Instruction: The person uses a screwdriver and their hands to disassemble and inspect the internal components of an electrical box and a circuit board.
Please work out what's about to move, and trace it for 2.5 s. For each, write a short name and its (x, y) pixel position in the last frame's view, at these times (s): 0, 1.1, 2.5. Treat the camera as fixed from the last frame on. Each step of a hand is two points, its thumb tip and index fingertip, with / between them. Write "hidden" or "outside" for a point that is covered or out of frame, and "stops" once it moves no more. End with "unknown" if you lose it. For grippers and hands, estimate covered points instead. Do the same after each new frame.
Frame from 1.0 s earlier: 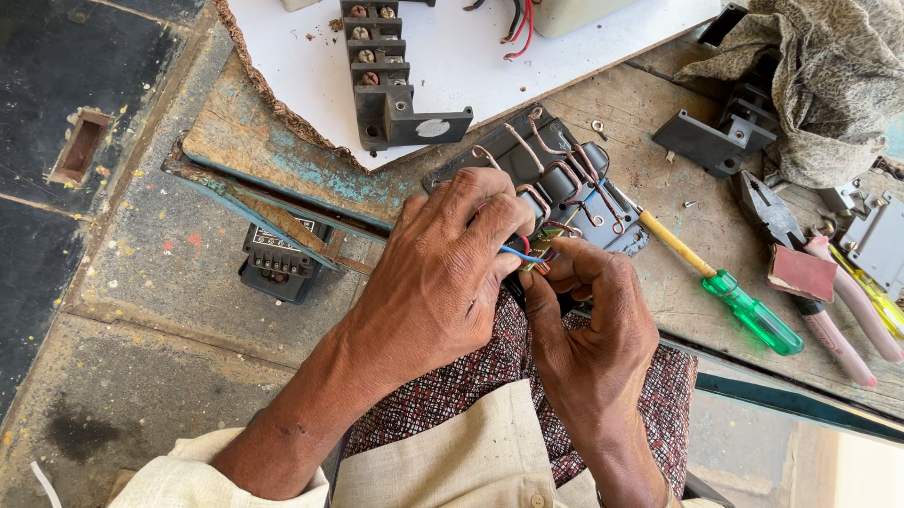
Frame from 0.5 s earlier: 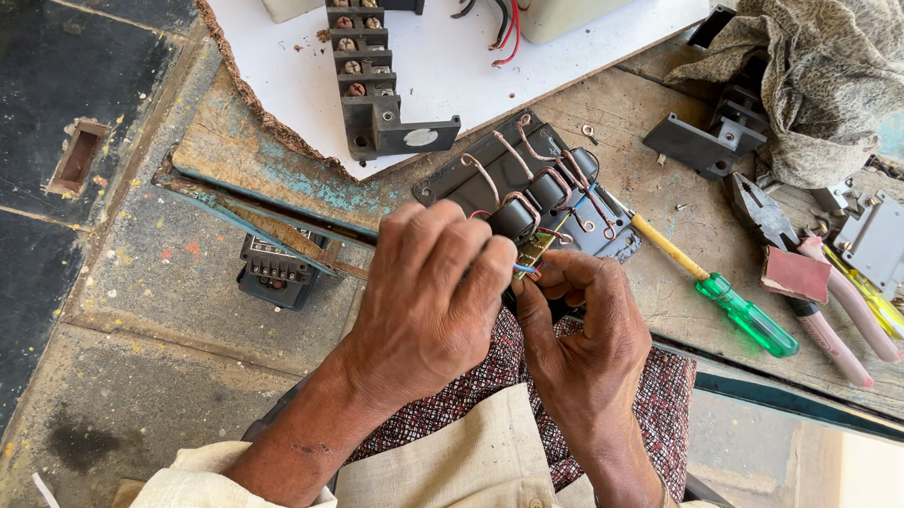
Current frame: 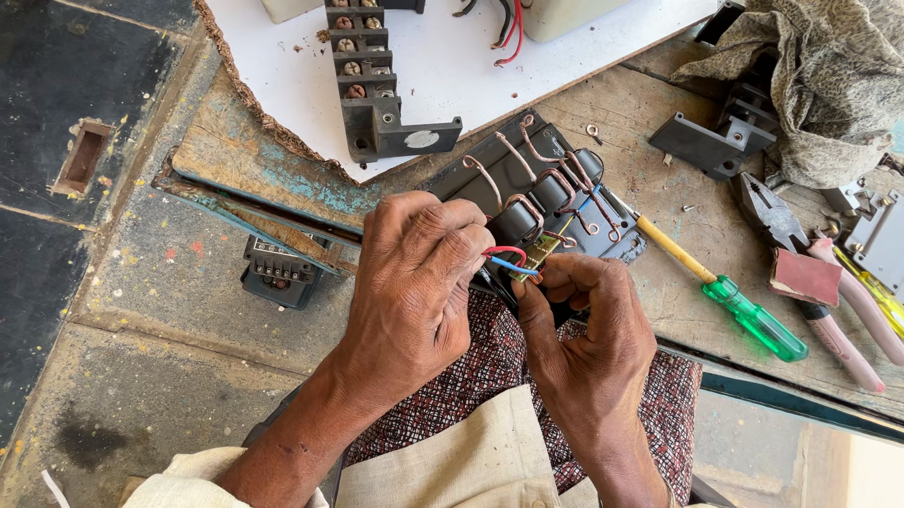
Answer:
left hand: (472, 266)/(486, 236) (515, 302)/(502, 229) (518, 254)/(510, 253)
right hand: (522, 285)/(555, 267) (550, 276)/(571, 245) (509, 305)/(566, 258)

